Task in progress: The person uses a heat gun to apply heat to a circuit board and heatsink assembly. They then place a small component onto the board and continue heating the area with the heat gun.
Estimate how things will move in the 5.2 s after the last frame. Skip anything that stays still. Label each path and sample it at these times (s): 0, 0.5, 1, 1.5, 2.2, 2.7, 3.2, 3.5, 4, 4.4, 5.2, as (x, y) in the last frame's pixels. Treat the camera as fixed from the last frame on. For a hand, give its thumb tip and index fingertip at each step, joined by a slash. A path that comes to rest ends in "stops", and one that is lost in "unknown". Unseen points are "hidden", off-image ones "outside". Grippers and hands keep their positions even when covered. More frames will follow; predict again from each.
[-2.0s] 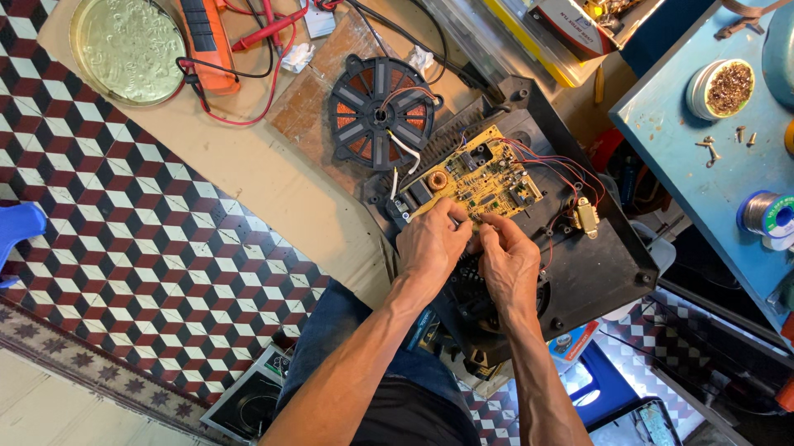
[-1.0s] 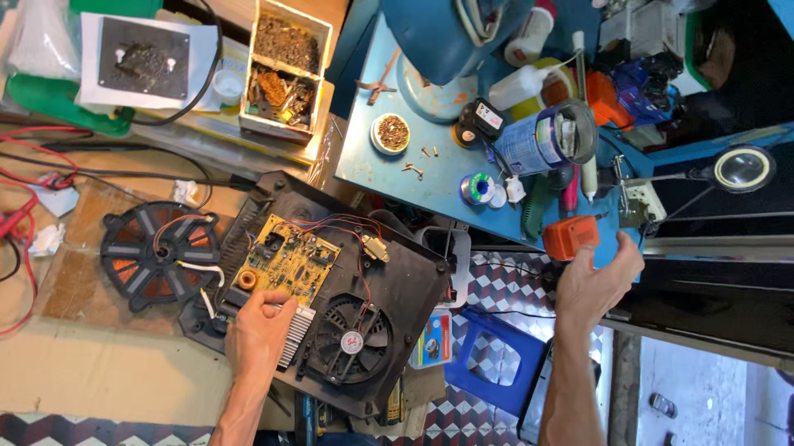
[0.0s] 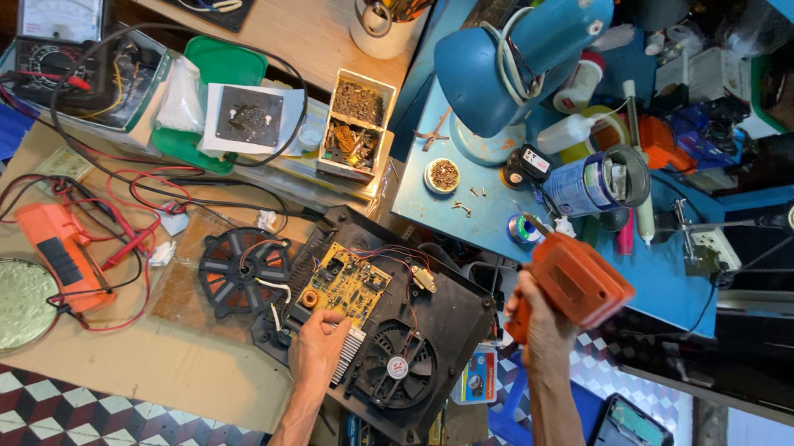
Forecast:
orange soldering gun: (571, 282) (511, 224) (508, 233) (496, 238) (509, 241) (600, 276) (597, 273) (596, 270) (595, 271) (599, 270) (500, 223)
right hand: (526, 279)/(531, 271) (472, 232)/(476, 232) (467, 240)/(472, 241) (463, 249)/(475, 241) (473, 247)/(482, 246) (560, 266)/(562, 266) (555, 265)/(558, 265) (555, 263)/(557, 265) (554, 262)/(558, 265) (551, 261)/(554, 258) (461, 231)/(464, 229)

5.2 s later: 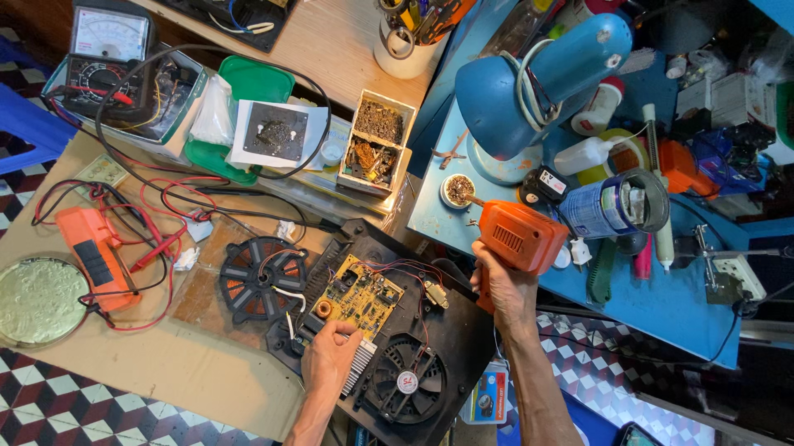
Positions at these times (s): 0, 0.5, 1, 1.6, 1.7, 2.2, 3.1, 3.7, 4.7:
orange soldering gun: (517, 239) (522, 259) (438, 339) (421, 345) (424, 345) (432, 342) stops
right hand: (478, 246)/(481, 244) (471, 271)/(477, 269) (406, 362)/(413, 348) (392, 366)/(406, 342) (394, 366)/(406, 346) (405, 368)/(418, 348) (408, 368)/(419, 360) (409, 370)/(423, 349) (408, 371)/(419, 347)

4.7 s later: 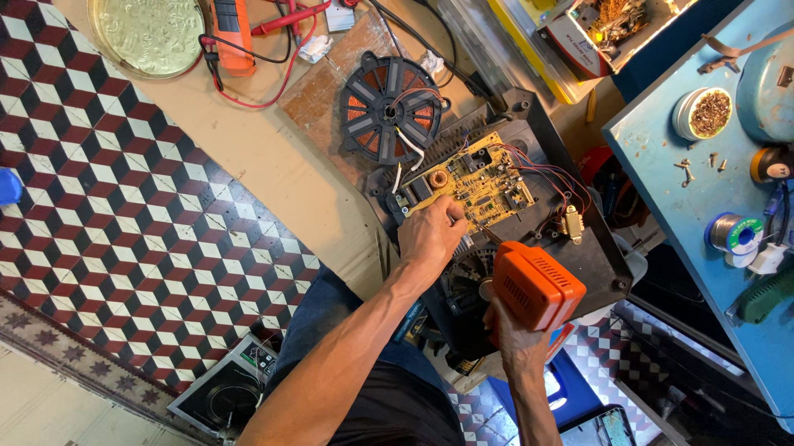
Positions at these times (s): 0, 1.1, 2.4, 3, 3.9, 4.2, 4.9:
orange soldering gun: (536, 286) (620, 353) outside outside (766, 246) (757, 254) (574, 318)
right hand: (494, 296)/(512, 279) (573, 322)/(577, 314) (755, 318)/(752, 324) (755, 306)/(756, 306) (705, 221)/(706, 221) (690, 227)/(699, 226) (526, 302)/(529, 294)

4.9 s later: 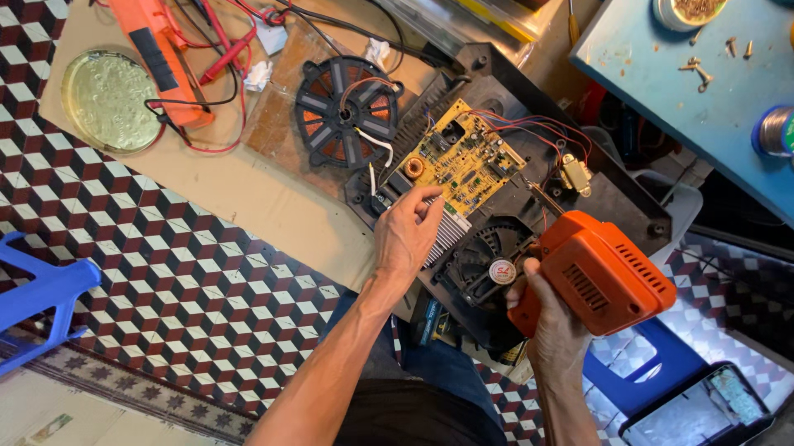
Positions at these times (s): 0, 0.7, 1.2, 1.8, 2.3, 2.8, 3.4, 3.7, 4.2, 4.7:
orange soldering gun: (598, 274) (552, 272) (546, 267) (542, 264) (538, 264) stops
right hand: (532, 268)/(539, 256) (496, 279)/(493, 273) (493, 273)/(492, 266) (490, 270)/(489, 265) stops

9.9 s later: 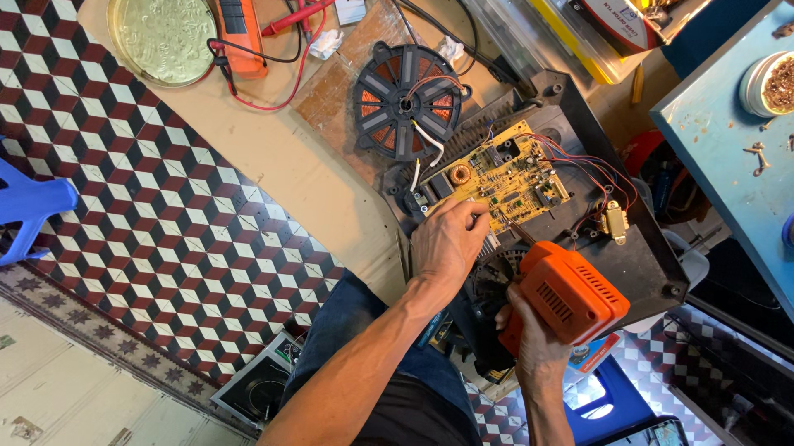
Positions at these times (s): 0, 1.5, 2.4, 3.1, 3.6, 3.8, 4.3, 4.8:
left hand: (486, 215)/(482, 211) (489, 215)/(485, 211) (489, 216)/(485, 212) (487, 212)/(480, 215) (486, 210)/(478, 215) (487, 211)/(479, 213) (488, 218)/(488, 195) (489, 221)/(495, 203)

